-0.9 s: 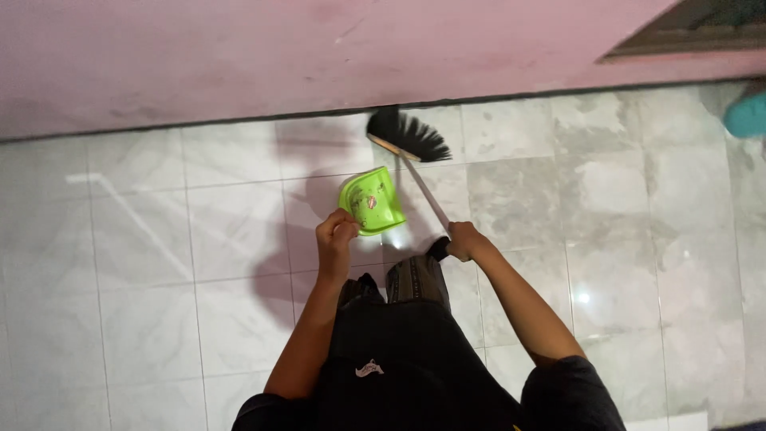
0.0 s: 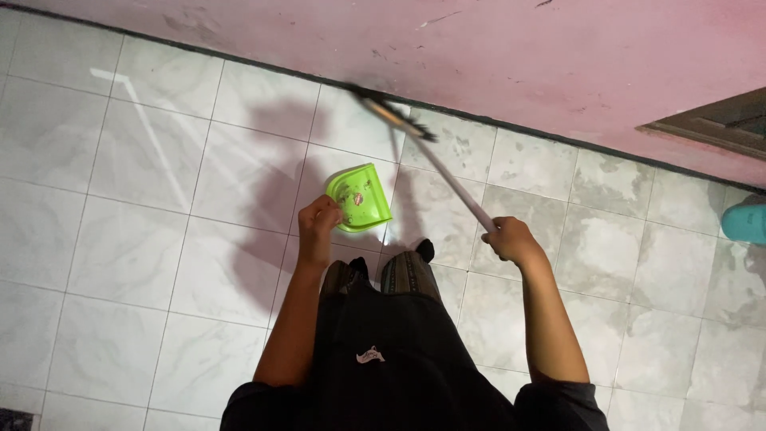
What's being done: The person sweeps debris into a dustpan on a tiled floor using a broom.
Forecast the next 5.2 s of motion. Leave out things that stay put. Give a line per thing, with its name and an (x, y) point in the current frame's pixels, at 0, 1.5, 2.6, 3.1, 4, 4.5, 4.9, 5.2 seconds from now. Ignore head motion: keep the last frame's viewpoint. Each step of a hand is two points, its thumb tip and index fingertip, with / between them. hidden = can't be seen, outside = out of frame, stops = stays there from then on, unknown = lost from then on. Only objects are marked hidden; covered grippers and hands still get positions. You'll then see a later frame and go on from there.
broom with black bristles and gray handle: (421, 145) (318, 145) (346, 129) (339, 147) (426, 143) (442, 149) (417, 156) (369, 186)
lime green long-handled dustpan: (358, 199) (351, 192) (336, 202) (345, 200) (319, 177) (330, 173) (333, 167) (336, 173)
left hand: (336, 213)/(334, 223) (344, 207)/(342, 216) (316, 210)/(315, 221) (323, 201)/(323, 213) (286, 149)/(285, 164) (304, 98)/(307, 114) (329, 84)/(326, 107) (330, 84)/(325, 107)
right hand: (487, 237)/(491, 231) (410, 206)/(404, 192) (435, 209)/(437, 193) (428, 220)/(433, 213) (513, 218)/(510, 225) (463, 220)/(467, 221) (444, 247)/(452, 233) (462, 252)/(452, 237)

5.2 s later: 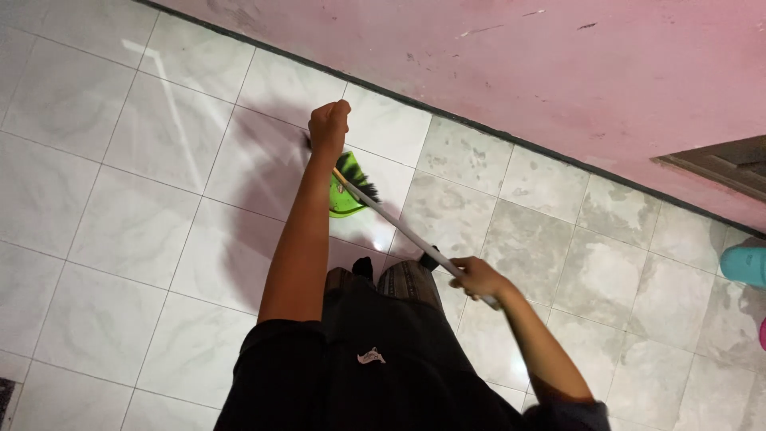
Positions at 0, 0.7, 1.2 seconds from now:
broom with black bristles and gray handle: (371, 205) (407, 169) (367, 184)
left hand: (346, 106)/(339, 127) (315, 109)/(313, 130) (322, 114)/(323, 133)
right hand: (458, 277)/(449, 262) (436, 252)/(438, 242) (471, 289)/(471, 265)

